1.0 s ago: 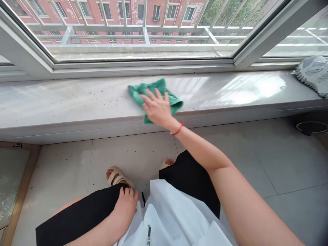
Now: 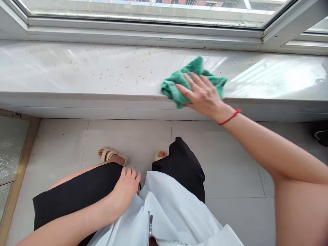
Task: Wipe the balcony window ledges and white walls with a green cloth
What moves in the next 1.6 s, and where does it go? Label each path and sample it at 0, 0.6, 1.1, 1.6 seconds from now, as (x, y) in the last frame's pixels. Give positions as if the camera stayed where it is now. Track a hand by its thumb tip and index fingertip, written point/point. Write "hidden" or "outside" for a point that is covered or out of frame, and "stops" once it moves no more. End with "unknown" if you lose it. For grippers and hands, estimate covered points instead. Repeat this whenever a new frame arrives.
green cleaning cloth: (193, 82) (145, 84) (204, 78) (116, 60)
left hand: (134, 187)/(138, 173) (150, 180)/(153, 168) (124, 195)/(143, 170) (144, 173)/(150, 167)
right hand: (177, 103)/(174, 85) (151, 96)/(135, 79) (181, 107)/(190, 74) (106, 65)/(104, 55)

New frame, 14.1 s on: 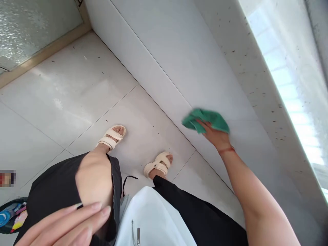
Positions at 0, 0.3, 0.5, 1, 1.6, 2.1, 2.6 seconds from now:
green cleaning cloth: (206, 121) (229, 111) (174, 14) (177, 105) (130, 47) (164, 6) (136, 59)
right hand: (206, 124)/(198, 120) (209, 113)/(214, 110) (163, 34)/(173, 6) (181, 108)/(171, 110) (134, 58)/(129, 50) (159, 29)/outside (141, 67)/(134, 65)

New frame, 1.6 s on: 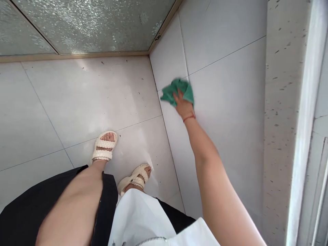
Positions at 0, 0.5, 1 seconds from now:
green cleaning cloth: (178, 92) (226, 96) (176, 102)
left hand: (114, 141)/(117, 135) (97, 145)/(87, 138) unknown
right hand: (177, 102)/(175, 92) (213, 105)/(227, 88) (178, 111)/(171, 103)

